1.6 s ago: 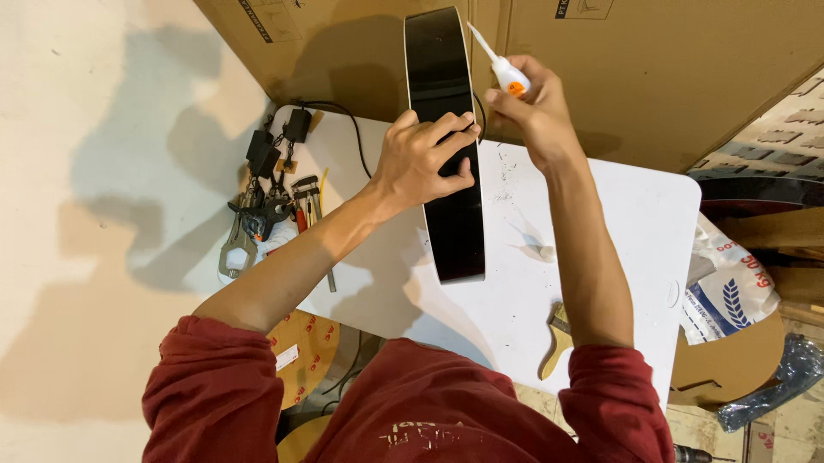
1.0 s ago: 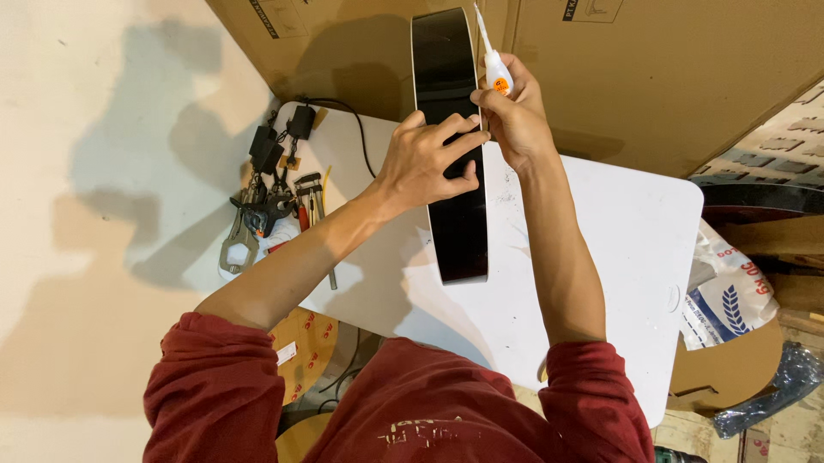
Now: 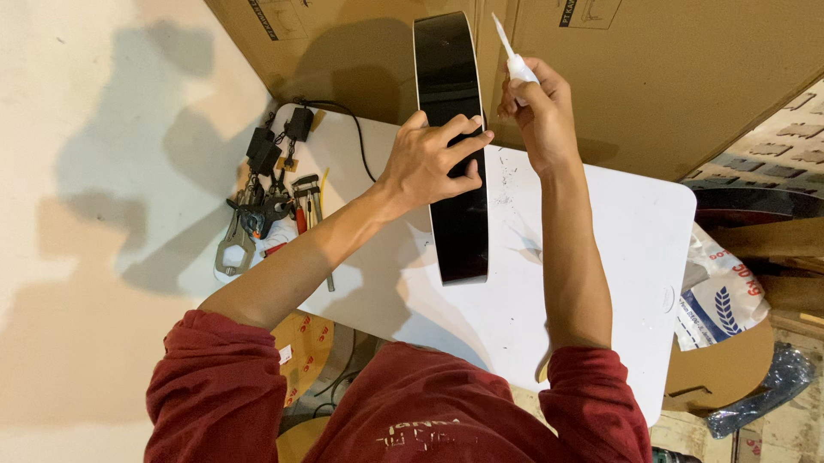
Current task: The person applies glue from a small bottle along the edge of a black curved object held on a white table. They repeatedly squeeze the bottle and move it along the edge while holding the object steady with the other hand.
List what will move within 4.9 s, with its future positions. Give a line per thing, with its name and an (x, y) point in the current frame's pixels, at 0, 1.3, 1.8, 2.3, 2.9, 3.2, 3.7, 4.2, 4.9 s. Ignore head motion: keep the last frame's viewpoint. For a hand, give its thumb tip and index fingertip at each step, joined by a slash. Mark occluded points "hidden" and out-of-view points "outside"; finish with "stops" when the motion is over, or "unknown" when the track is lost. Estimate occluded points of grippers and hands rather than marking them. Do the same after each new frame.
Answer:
small white glue bottle with orange label: (520, 72) (524, 148) (507, 153) (508, 159) (511, 160) (512, 159) (520, 154) (556, 186) (558, 169)
left hand: (470, 158)/(489, 135) (474, 159)/(489, 138) (475, 159)/(491, 135) (475, 164)/(493, 143) (475, 164)/(487, 146) (478, 160)/(487, 146) (482, 165)/(490, 138) (483, 159)/(490, 133) (489, 157)/(496, 132)
right hand: (512, 85)/(509, 78) (495, 170)/(508, 136) (483, 174)/(493, 143) (481, 179)/(493, 148) (484, 177)/(497, 149) (483, 179)/(498, 150) (485, 169)/(505, 146) (558, 200)/(545, 180) (565, 183)/(545, 164)

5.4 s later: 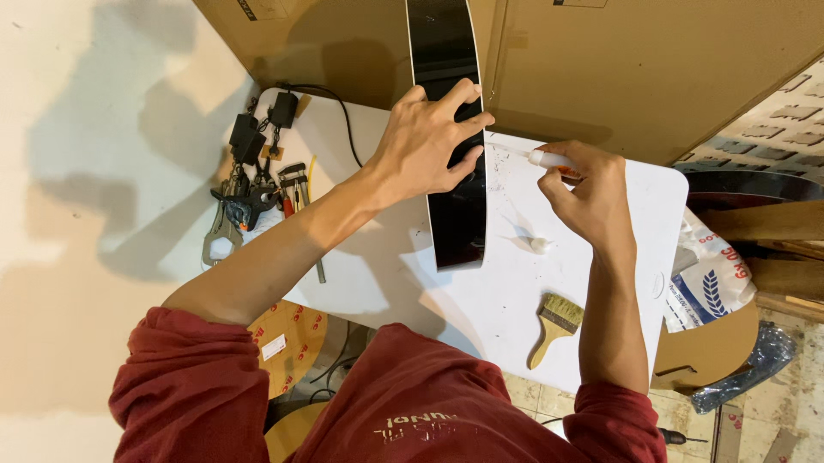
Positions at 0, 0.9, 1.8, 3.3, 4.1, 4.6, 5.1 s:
small white glue bottle with orange label: (552, 161) (552, 159) (502, 138) (547, 168) stops
right hand: (557, 175)/(536, 158) (557, 175)/(534, 154) (478, 152)/(492, 122) (552, 178)/(534, 160) stops

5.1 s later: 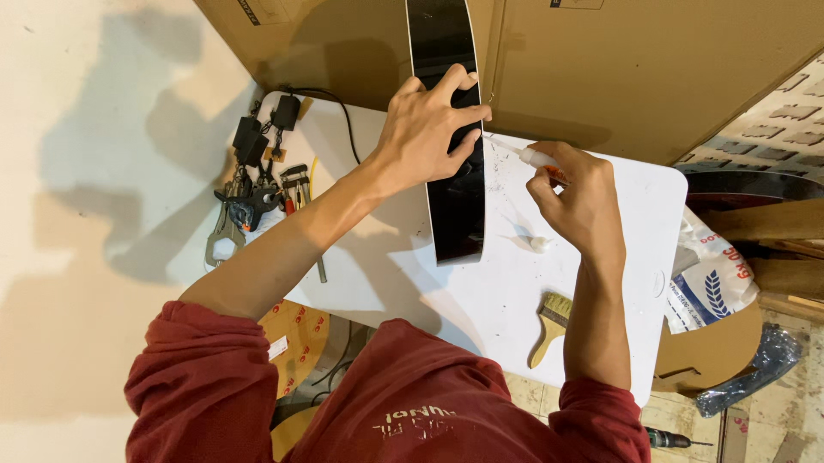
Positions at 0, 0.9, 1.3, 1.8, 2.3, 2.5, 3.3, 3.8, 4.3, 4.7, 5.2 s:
small white glue bottle with orange label: (542, 159) (503, 112) (504, 106) (499, 109) (499, 100) (502, 95) (492, 103) (498, 100) (556, 115) (570, 148) (553, 157)
left hand: (474, 130)/(484, 116) (467, 142)/(485, 100) (469, 144)/(470, 123) (469, 144)/(472, 127) (464, 142)/(467, 132) (458, 148)/(476, 129) (464, 157)/(474, 136) (462, 158)/(482, 129) (472, 150)/(487, 119) stops
right hand: (549, 177)/(529, 155) (480, 131)/(493, 100) (479, 134)/(489, 95) (478, 131)/(481, 94) (478, 133)/(484, 88) (479, 130)/(487, 86) (476, 136)/(477, 91) (480, 137)/(486, 89) (560, 124)/(543, 105) (567, 161)/(551, 139) (554, 167)/(535, 147)

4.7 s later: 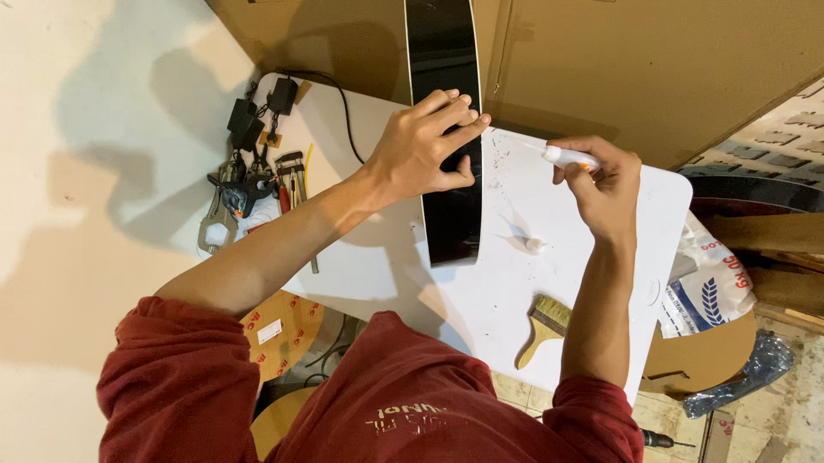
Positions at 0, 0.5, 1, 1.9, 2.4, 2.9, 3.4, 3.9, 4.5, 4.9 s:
small white glue bottle with orange label: (570, 158) (552, 168) (550, 165) (548, 164) (528, 134) (501, 101) (506, 88) (500, 95) (495, 91) (493, 95)
left hand: (468, 153)/(484, 124) (465, 158)/(481, 129) (460, 153)/(484, 124) (460, 158)/(484, 125) (459, 154)/(485, 118) (458, 153)/(469, 136) (459, 149)/(472, 130) (460, 149)/(472, 134) (451, 149)/(469, 134) (451, 156)/(472, 138)
right hand: (566, 172)/(551, 147) (552, 179)/(533, 156) (560, 177)/(535, 159) (555, 174)/(530, 158) (511, 136)/(514, 126) (478, 120)/(491, 102) (483, 117)/(494, 91) (477, 118)/(489, 90) (474, 132)/(483, 96) (475, 133)/(484, 101)

